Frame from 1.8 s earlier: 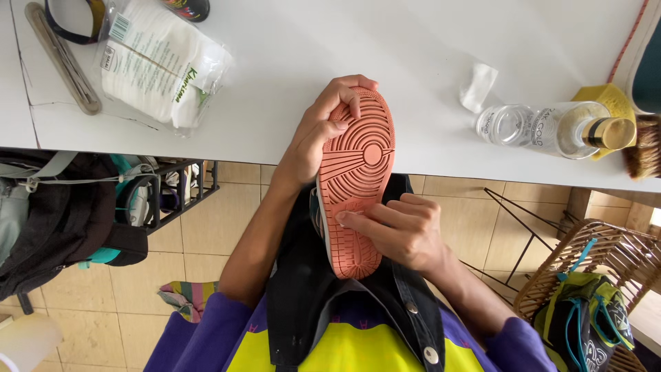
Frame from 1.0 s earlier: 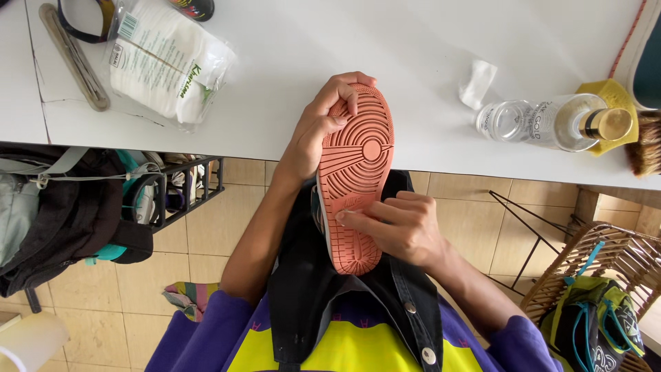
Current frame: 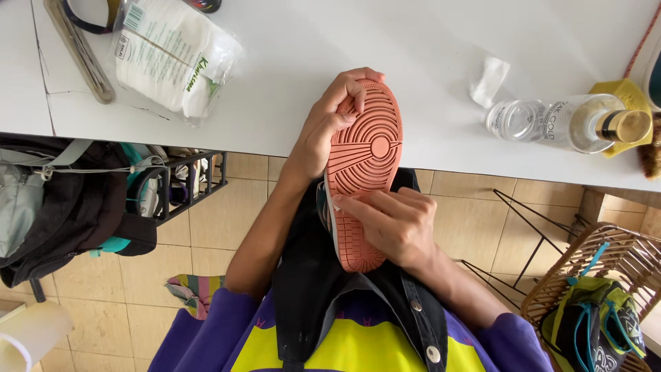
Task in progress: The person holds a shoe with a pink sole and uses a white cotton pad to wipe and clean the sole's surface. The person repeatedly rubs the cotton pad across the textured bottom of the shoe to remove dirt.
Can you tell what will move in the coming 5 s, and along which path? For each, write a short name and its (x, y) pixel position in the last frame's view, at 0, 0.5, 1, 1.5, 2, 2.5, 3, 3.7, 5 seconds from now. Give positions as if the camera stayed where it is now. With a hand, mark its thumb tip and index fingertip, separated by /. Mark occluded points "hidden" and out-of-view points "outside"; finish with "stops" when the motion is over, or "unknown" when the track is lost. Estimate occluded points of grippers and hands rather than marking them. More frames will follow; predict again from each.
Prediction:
small white cotton pad: (337, 203) (339, 219) (342, 225) (408, 165) (396, 174) (397, 173) (392, 171) (387, 185) (360, 216)
left hand: (351, 117)/(360, 116) (349, 116)/(359, 116) (352, 118)/(366, 113) (400, 182)/(403, 160) (407, 196)/(401, 167) (397, 184)/(398, 157) (390, 189)/(385, 169) (381, 187)/(388, 176) (367, 117)/(392, 101)
right hand: (367, 204)/(340, 204) (367, 215)/(340, 219) (374, 223)/(346, 224) (409, 163)/(407, 157) (399, 174)/(397, 169) (392, 175)/(395, 162) (383, 185)/(390, 175) (406, 178)/(397, 183) (398, 208)/(365, 216)

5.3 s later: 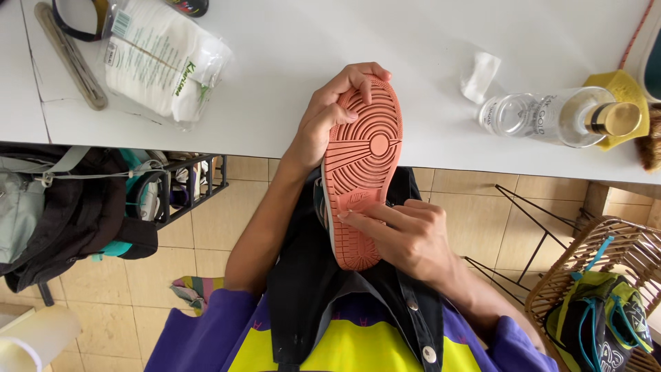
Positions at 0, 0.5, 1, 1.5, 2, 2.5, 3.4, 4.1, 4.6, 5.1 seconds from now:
small white cotton pad: (343, 216) (346, 214) (354, 212) (363, 210) (360, 209) (383, 197) (366, 208) (369, 208) (381, 201) (364, 211)
right hand: (387, 215)/(347, 217) (377, 210)/(350, 215) (384, 213)/(351, 211) (400, 224)/(360, 211) (388, 219)/(363, 211) (412, 191)/(384, 196) (382, 204)/(367, 201) (385, 215)/(371, 205) (407, 197)/(384, 199) (394, 202)/(365, 206)

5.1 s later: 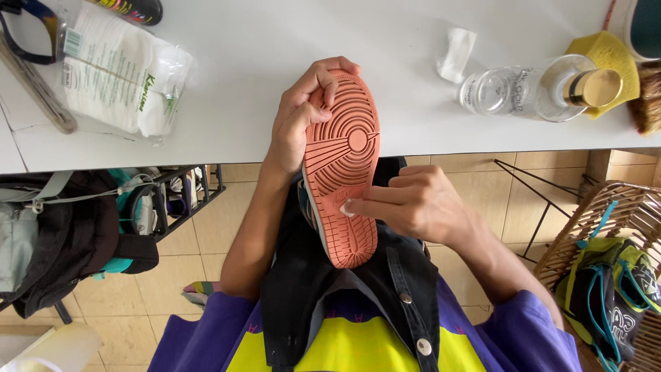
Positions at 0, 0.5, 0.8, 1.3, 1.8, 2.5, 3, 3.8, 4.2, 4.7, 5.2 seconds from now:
small white cotton pad: (347, 209) (344, 209) (338, 206) (367, 175) (365, 178) (357, 164) (361, 172) (346, 198) (347, 194) (352, 188) (342, 189)
left hand: (324, 114)/(323, 107) (326, 112)/(324, 106) (331, 113)/(346, 82) (367, 184)/(355, 174) (362, 181)/(351, 180) (358, 174)/(356, 152) (360, 180)/(354, 166) (330, 105)/(357, 81) (333, 113)/(356, 97) (339, 114)/(355, 102) (330, 110)/(344, 103)
right hand: (377, 196)/(348, 203) (377, 198)/(341, 204) (359, 198)/(339, 207) (376, 175)/(374, 174) (376, 192)/(372, 165) (378, 170)/(376, 167) (375, 164)/(367, 173) (379, 190)/(350, 197) (370, 198)/(355, 198) (370, 188)/(363, 193) (356, 195)/(348, 195)

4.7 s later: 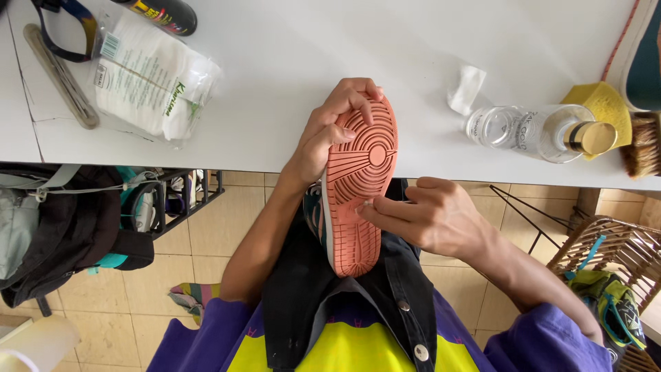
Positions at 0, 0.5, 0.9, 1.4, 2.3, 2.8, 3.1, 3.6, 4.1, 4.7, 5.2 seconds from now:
small white cotton pad: (362, 207) (353, 207) (381, 188) (371, 204) (365, 205) (364, 203) (384, 193) (369, 202) (371, 203) (364, 208) (366, 207)
left hand: (356, 136)/(372, 126) (348, 132)/(362, 126) (346, 131)/(358, 126) (345, 133)/(357, 126) (341, 132)/(346, 126) (342, 132)/(345, 127) (343, 135)/(348, 129) (343, 135)/(346, 130) (348, 137)/(351, 132) stops
right hand: (380, 209)/(372, 212) (367, 213)/(358, 212) (411, 186)/(389, 190) (409, 198)/(371, 203) (401, 195)/(368, 202) (405, 203)/(365, 199) (400, 187)/(386, 191) (396, 199)/(368, 201) (401, 198)/(372, 201) (396, 191)/(366, 204) (400, 190)/(367, 203)

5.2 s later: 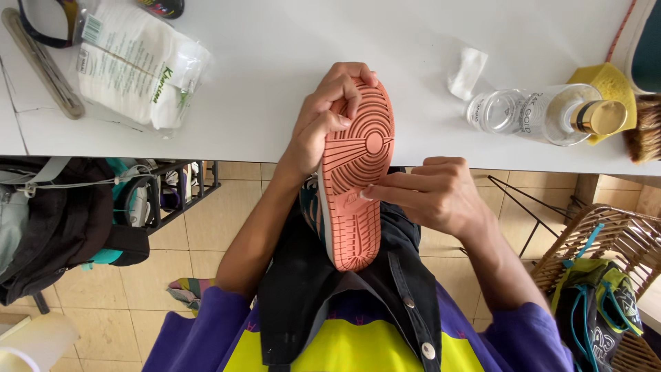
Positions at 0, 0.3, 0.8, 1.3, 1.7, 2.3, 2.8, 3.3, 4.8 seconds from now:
small white cotton pad: (365, 194) (370, 187) (357, 191) (369, 184) (366, 185) (344, 191) (368, 185) (363, 187) (385, 195)
left hand: (344, 122)/(348, 119) (344, 121)/(345, 117) (345, 118)/(345, 115) (348, 119)/(349, 115) (346, 116)/(347, 115) (344, 115)/(344, 112) (348, 118)/(348, 113) (354, 114)/(353, 113) (349, 120)/(349, 118)
right hand: (400, 177)/(366, 190) (415, 170)/(372, 183) (389, 176)/(361, 183) (393, 174)/(367, 183) (381, 194)/(360, 188) (366, 198)/(339, 192) (394, 193)/(363, 188) (387, 211)/(363, 196) (397, 197)/(387, 189)

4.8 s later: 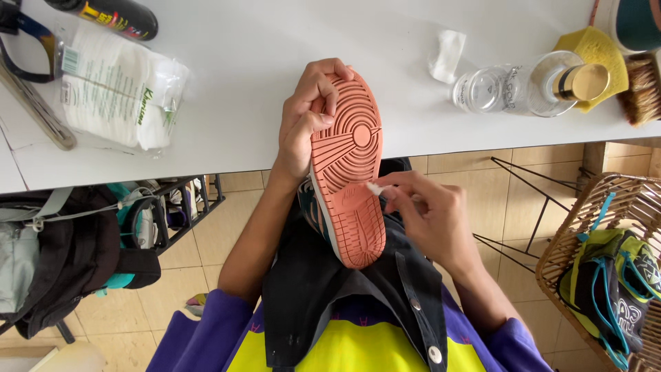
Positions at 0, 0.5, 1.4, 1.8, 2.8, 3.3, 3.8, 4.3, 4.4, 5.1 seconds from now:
small white cotton pad: (375, 188) (366, 185) (364, 193) (374, 193) (370, 193) (369, 197) (364, 195) (363, 190) (363, 192) (358, 200)
right hand: (387, 189)/(377, 182) (390, 187)/(367, 187) (382, 198)/(365, 195) (393, 192)/(379, 187) (387, 194)/(374, 189) (382, 198)/(370, 196) (384, 195)/(367, 192) (384, 189)/(369, 185) (379, 190)/(366, 189) (380, 201)/(358, 200)

